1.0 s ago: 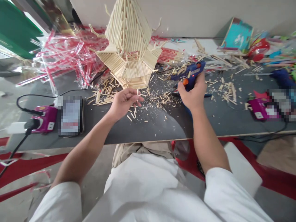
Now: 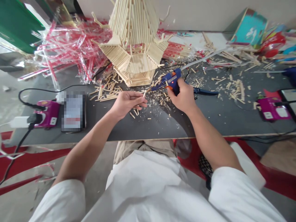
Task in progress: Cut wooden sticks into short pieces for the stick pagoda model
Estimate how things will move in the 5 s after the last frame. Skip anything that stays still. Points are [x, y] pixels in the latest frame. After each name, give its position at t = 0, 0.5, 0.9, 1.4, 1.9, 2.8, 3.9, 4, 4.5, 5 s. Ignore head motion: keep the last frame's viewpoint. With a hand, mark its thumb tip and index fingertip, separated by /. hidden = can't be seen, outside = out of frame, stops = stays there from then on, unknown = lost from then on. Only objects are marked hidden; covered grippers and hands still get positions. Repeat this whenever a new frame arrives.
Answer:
short wooden stick piece: [144, 94] [145, 94] [145, 94] [142, 92] [137, 87] [137, 87] [142, 91] stops
left hand: [148, 98]/[145, 98] [147, 99]/[145, 97] [147, 100]/[145, 99] [145, 98]/[142, 97] [141, 94]/[137, 92] [140, 93]/[137, 92] [144, 97]/[142, 98] stops
right hand: [167, 89]/[171, 87] [168, 89]/[170, 87] [167, 88]/[171, 86] [169, 87]/[175, 81] [141, 114]/[139, 109] [138, 114]/[135, 110] [146, 96]/[143, 86] [146, 96]/[142, 87] [145, 97]/[140, 88] [146, 98]/[143, 87]

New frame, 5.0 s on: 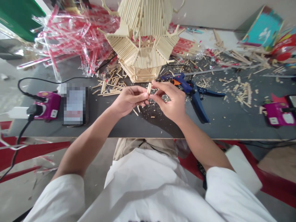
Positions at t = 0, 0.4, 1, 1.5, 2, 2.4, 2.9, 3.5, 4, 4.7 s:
short wooden stick piece: [148, 88] [149, 90] [149, 90] [150, 91] [151, 92] [151, 92] [151, 92] [152, 92] stops
left hand: [151, 95]/[148, 95] [152, 96]/[148, 97] [153, 96]/[148, 97] [152, 96]/[150, 96] [154, 97]/[150, 95] [155, 96]/[149, 95] [155, 96]/[150, 95] [153, 96]/[149, 95] [154, 97]/[151, 97] [157, 99]/[153, 100]
right hand: [152, 95]/[150, 83] [153, 93]/[150, 87] [153, 94]/[149, 88] [154, 95]/[153, 85] [152, 98]/[153, 93] [153, 97]/[152, 94] [152, 97]/[153, 94] [160, 89]/[156, 84] [158, 90]/[155, 89] [158, 91]/[156, 91]

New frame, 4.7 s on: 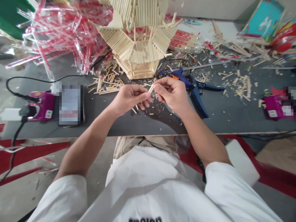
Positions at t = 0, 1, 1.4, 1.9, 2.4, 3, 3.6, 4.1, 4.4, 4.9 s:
blue hot glue gun: [179, 74] [178, 74] [186, 65] [178, 74] [175, 75] [175, 74] [178, 73] [181, 73] [181, 75] [188, 76]
short wooden stick piece: [150, 90] [148, 87] [145, 85] [145, 85] [145, 86] [144, 86] [145, 85] [145, 85] [146, 84] [141, 80]
short wooden stick piece: [152, 87] [152, 83] [150, 81] [149, 82] [148, 82] [147, 83] [148, 82] [149, 83] [150, 82] [146, 78]
left hand: [154, 95]/[151, 97] [145, 92]/[144, 94] [142, 89]/[142, 92] [142, 90]/[143, 91] [142, 90]/[143, 92] [142, 90]/[142, 92] [142, 90]/[142, 92] [142, 89]/[142, 91] [142, 88]/[142, 90] [137, 85]/[138, 86]
right hand: [155, 86]/[153, 87] [179, 81]/[183, 78] [183, 75]/[186, 72] [171, 86]/[177, 83] [172, 87]/[175, 80] [172, 87]/[175, 80] [176, 86]/[178, 78] [178, 86]/[182, 78] [175, 87]/[184, 79] [147, 103]/[142, 104]

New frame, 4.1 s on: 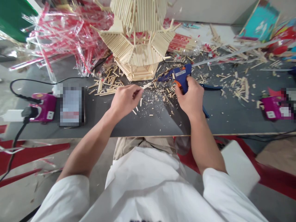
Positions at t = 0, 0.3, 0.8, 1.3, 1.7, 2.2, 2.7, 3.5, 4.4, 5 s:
blue hot glue gun: [179, 75] [179, 77] [184, 80] stops
short wooden stick piece: [145, 87] [145, 86] [141, 82] [142, 83] [147, 86] stops
short wooden stick piece: hidden hidden hidden [149, 98] [157, 89] [154, 86] stops
left hand: [142, 91]/[142, 93] [142, 89]/[142, 92] [137, 86]/[138, 88] [138, 87]/[138, 89] [142, 89]/[142, 91] [142, 90]/[143, 92] [142, 91]/[144, 92] [142, 91]/[144, 93] [142, 92]/[144, 92] [142, 91]/[144, 89]
right hand: [177, 87]/[180, 80] [175, 89]/[182, 81] [147, 104]/[142, 105] [150, 99]/[149, 100] [161, 89]/[163, 88] [157, 87]/[157, 85] [154, 89]/[154, 87] [154, 88]/[154, 86] [154, 89]/[155, 85] [152, 91]/[152, 85]

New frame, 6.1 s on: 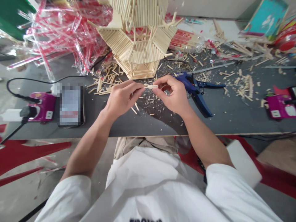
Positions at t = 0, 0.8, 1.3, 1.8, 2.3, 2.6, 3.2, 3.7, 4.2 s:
short wooden stick piece: [151, 86] [151, 85] [151, 85] [152, 88] [152, 86] [152, 85] [153, 84] [151, 82] [148, 81]
short wooden stick piece: [155, 87] [155, 85] [156, 85] [156, 89] [156, 84] [156, 85] [158, 84] [155, 81] [153, 79]
right hand: [152, 92]/[153, 86] [152, 95]/[153, 84] [153, 98]/[154, 81] [158, 93]/[158, 86] [159, 88]/[159, 83] [159, 86]/[159, 83] [157, 90]/[157, 82] [172, 77]/[179, 73] [175, 83]/[185, 78]

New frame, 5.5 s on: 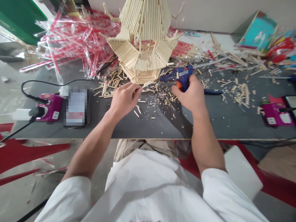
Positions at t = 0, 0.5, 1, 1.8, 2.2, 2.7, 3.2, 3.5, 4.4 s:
blue hot glue gun: [181, 76] [174, 77] [181, 76] [174, 80] [173, 80] [176, 76] [171, 78] [170, 78] [173, 77]
right hand: [172, 86]/[179, 82] [171, 88]/[174, 82] [174, 87]/[181, 87] [169, 91]/[174, 91] [168, 91]/[173, 91] [169, 87]/[174, 86] [167, 89]/[170, 86] [166, 89]/[169, 86] [169, 89]/[173, 86]

